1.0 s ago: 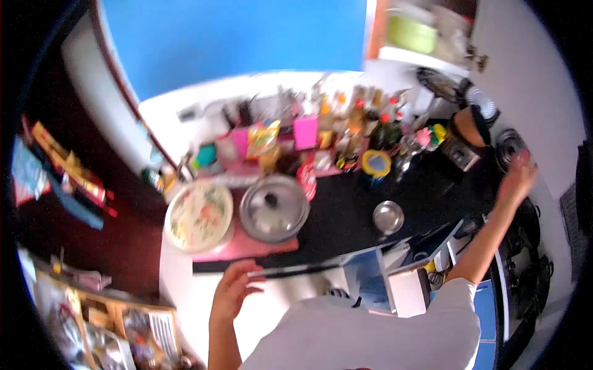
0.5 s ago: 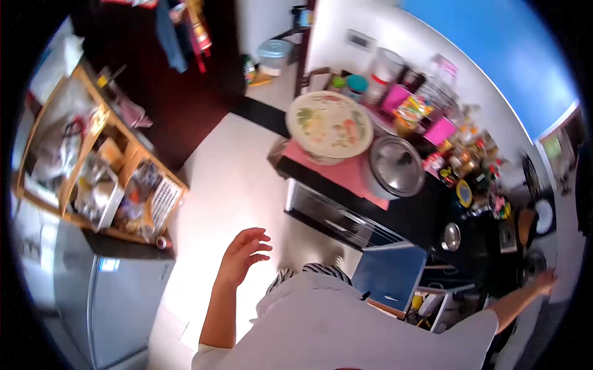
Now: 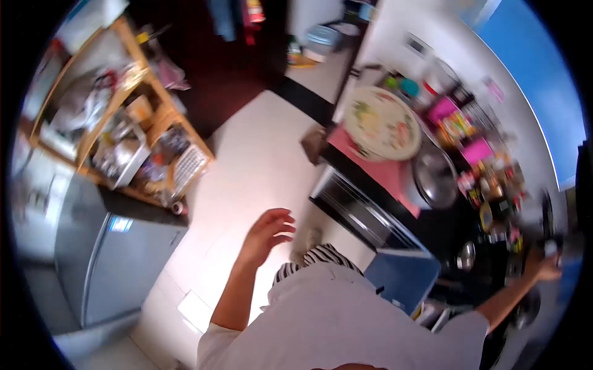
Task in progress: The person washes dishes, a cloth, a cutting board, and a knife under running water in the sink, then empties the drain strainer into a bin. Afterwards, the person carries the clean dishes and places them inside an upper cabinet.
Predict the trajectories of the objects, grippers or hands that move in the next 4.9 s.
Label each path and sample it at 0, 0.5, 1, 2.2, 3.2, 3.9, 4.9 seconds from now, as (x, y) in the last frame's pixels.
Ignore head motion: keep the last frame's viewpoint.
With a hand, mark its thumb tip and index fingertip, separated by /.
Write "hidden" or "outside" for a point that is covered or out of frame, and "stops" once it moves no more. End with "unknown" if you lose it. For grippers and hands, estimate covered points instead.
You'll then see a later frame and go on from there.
pink hand towel: (171, 74) (171, 74) (171, 74) (165, 70) (185, 51) (170, 64) hidden
left hand: (281, 222)/(287, 213) (259, 194)/(265, 187) (194, 189)/(196, 183) (175, 75)/(176, 81) (180, 27)/(179, 29) (189, 37)/(185, 37) (310, 49)/(314, 52)
right hand: (558, 247)/(560, 260) (497, 168)/(499, 165) (256, 149)/(249, 144) (243, 56)/(241, 57) (185, 48)/(184, 44) (184, 57)/(185, 59) (353, 95)/(363, 102)

